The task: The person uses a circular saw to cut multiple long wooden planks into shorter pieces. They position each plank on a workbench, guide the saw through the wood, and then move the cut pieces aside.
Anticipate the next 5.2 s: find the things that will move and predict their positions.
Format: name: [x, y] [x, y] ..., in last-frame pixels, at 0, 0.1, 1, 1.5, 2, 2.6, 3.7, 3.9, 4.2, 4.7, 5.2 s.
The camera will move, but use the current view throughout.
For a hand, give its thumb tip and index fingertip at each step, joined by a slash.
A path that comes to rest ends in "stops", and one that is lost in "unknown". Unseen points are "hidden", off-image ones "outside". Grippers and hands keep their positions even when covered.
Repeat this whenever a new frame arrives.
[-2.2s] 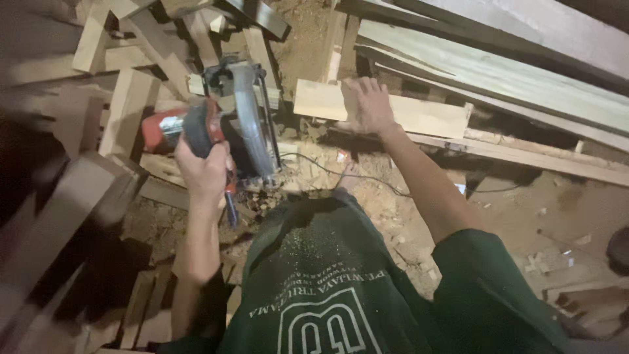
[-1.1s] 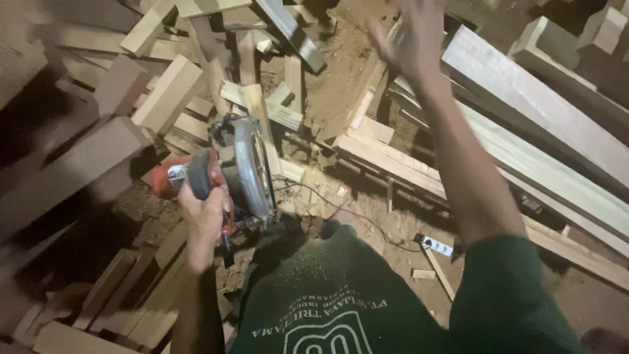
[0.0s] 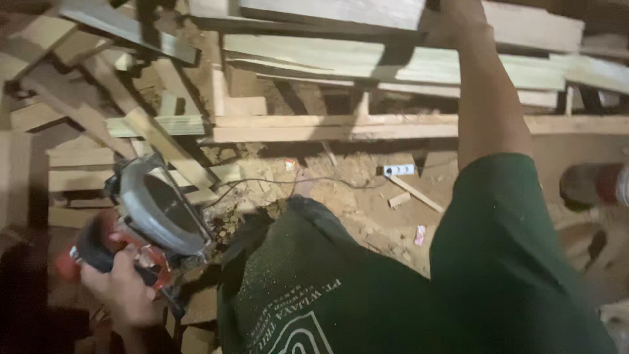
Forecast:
red and silver circular saw: [138, 231] [139, 234] [131, 239] [127, 223] [119, 190] [116, 187] [119, 173] [118, 171] [117, 168] [118, 162] [118, 158]
whitish wooden plank: [393, 12] [387, 22] [327, 112] [335, 110] [336, 112] [334, 114] [341, 118] stops
left hand: [135, 248]/[117, 230] [134, 252]/[114, 231] [132, 256]/[115, 238] [135, 246]/[123, 231] [127, 214]/[119, 201] [126, 212]/[117, 202] [131, 199]/[120, 187] [129, 197]/[120, 184] [128, 192]/[118, 179] [128, 186]/[118, 175] [128, 183]/[114, 166]
right hand: [429, 36]/[441, 1] [419, 50]/[423, 9] [334, 133]/[324, 90] [274, 136]/[271, 80] [252, 132]/[247, 87] [254, 135]/[248, 90] [255, 140]/[250, 93] [255, 141]/[250, 94] stops

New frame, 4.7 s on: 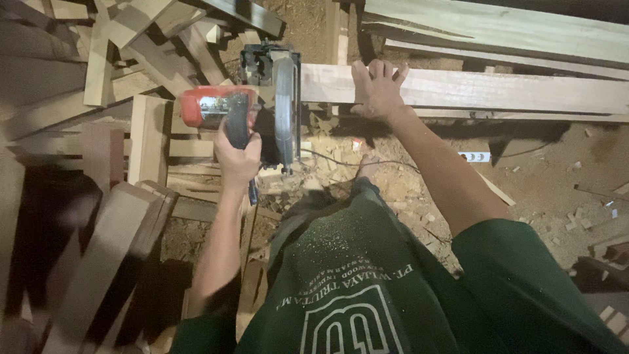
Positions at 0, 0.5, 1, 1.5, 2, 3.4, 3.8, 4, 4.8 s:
red and silver circular saw: [250, 108] [248, 106] [248, 100] [248, 87] [220, 135] [247, 131] [254, 132] [257, 130] [266, 130]
whitish wooden plank: [467, 90] [467, 91] [467, 94] [461, 96] [438, 91] [295, 72] [298, 78] [300, 80] [305, 80]
left hand: [254, 133]/[248, 121] [253, 131]/[243, 113] [254, 124]/[246, 107] [254, 110]/[243, 93] [220, 159]/[209, 126] [251, 161]/[243, 143] [258, 158]/[249, 140] [260, 159]/[256, 143] [265, 159]/[259, 146]
right hand: [354, 112]/[360, 63] [356, 114]/[360, 65] [355, 115]/[360, 66] [358, 116]/[361, 69] [441, 119]/[456, 78] [338, 101]/[344, 53] [335, 106]/[343, 57] stops

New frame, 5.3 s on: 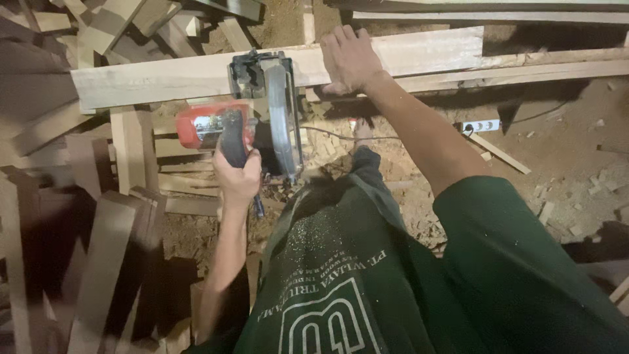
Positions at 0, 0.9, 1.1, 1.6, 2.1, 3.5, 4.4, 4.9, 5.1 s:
red and silver circular saw: [248, 120] [245, 112] [243, 110] [240, 102] [239, 75] [200, 156] [215, 160] [210, 154] [206, 154]
whitish wooden plank: [287, 68] [285, 72] [283, 74] [284, 78] [383, 70] hidden hidden hidden hidden
pinkish wooden plank: hidden hidden hidden hidden hidden outside outside [432, 52] [429, 50]
left hand: [252, 150]/[246, 140] [251, 143]/[244, 132] [250, 141]/[242, 129] [248, 134]/[238, 119] [242, 103]/[232, 88] [201, 175]/[180, 150] [211, 178]/[193, 156] [207, 173]/[188, 151] [208, 176]/[199, 160]
right hand: [327, 91]/[331, 41] [327, 96]/[335, 45] [333, 94]/[332, 45] [344, 99]/[337, 53] [342, 105]/[333, 53] outside outside [457, 86]/[461, 37] [452, 78]/[456, 34]

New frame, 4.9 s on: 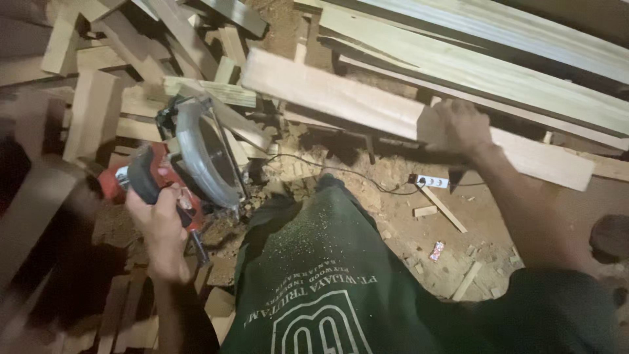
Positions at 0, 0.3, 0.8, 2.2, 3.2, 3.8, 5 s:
red and silver circular saw: [182, 165] [178, 165] [188, 148] [194, 133] [199, 117] [198, 106] [203, 80]
pinkish wooden plank: [413, 120] [410, 114] [398, 121] [390, 127] [397, 131] [399, 131] [412, 141]
left hand: [174, 184]/[160, 158] [175, 188]/[169, 170] [193, 175]/[187, 158] [197, 160]/[194, 148] [200, 146]/[196, 133] [199, 135]/[192, 119] [201, 105]/[193, 87]
right hand: [428, 148]/[440, 107] [425, 138]/[437, 102] [297, 97]/[318, 61] [286, 98]/[304, 74] [286, 102]/[304, 74] [287, 102]/[305, 75] [295, 109]/[312, 78]

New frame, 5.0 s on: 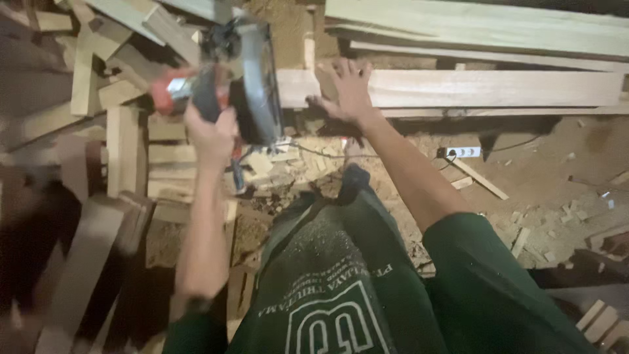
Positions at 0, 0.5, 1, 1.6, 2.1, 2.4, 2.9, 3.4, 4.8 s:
red and silver circular saw: [226, 87] [201, 137] [208, 143] [230, 145] [235, 143] [237, 142] [241, 140] [241, 140] [241, 127]
pinkish wooden plank: [447, 88] [422, 87] [270, 84] [272, 84] [276, 84] stops
left hand: [229, 111]/[218, 96] [202, 168]/[190, 139] [219, 175]/[206, 158] [236, 170]/[226, 155] [239, 170]/[233, 152] [242, 166]/[234, 156] [246, 168]/[239, 158] [246, 168]/[240, 154] [246, 155]/[239, 144]
right hand: [313, 99]/[323, 66] [460, 111]/[472, 66] [305, 114]/[307, 57] [327, 107]/[331, 59] [328, 107]/[331, 59] [327, 106]/[333, 60] [328, 106]/[334, 59] [329, 106]/[337, 58] [329, 110]/[339, 62]

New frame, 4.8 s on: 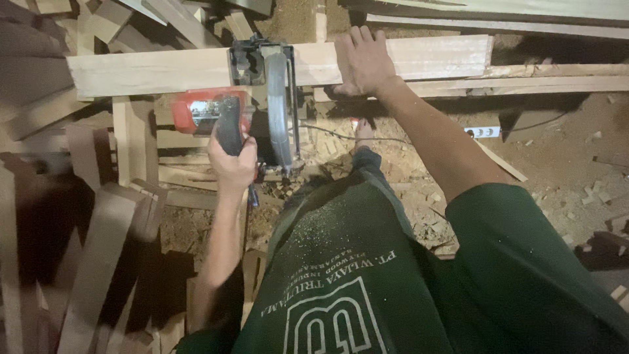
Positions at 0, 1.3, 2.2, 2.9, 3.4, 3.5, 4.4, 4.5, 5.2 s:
red and silver circular saw: [244, 108] [243, 99] [226, 89] [213, 155] [224, 155] [237, 156] [237, 144] [236, 145] [221, 145]
pinkish wooden plank: [285, 67] [285, 73] [379, 78] [363, 65] hidden hidden hidden hidden hidden
cracked greenish wooden plank: [511, 7] [511, 7] [511, 7] [511, 7] [511, 7] [511, 7] [438, 30] [404, 34] [333, 40]
left hand: [249, 138]/[242, 126] [248, 127]/[234, 109] [233, 110]/[220, 91] [221, 174]/[206, 160] [231, 175]/[212, 161] [236, 174]/[215, 149] [232, 161]/[220, 145] [232, 162]/[220, 147] [221, 173]/[212, 155]
right hand: [337, 93]/[350, 41] [342, 97]/[351, 45] [343, 97]/[344, 45] [366, 98]/[373, 42] [246, 11]/outside [283, 27]/outside [444, 68]/[460, 12] [413, 73]/[429, 14] [388, 82]/[401, 28]

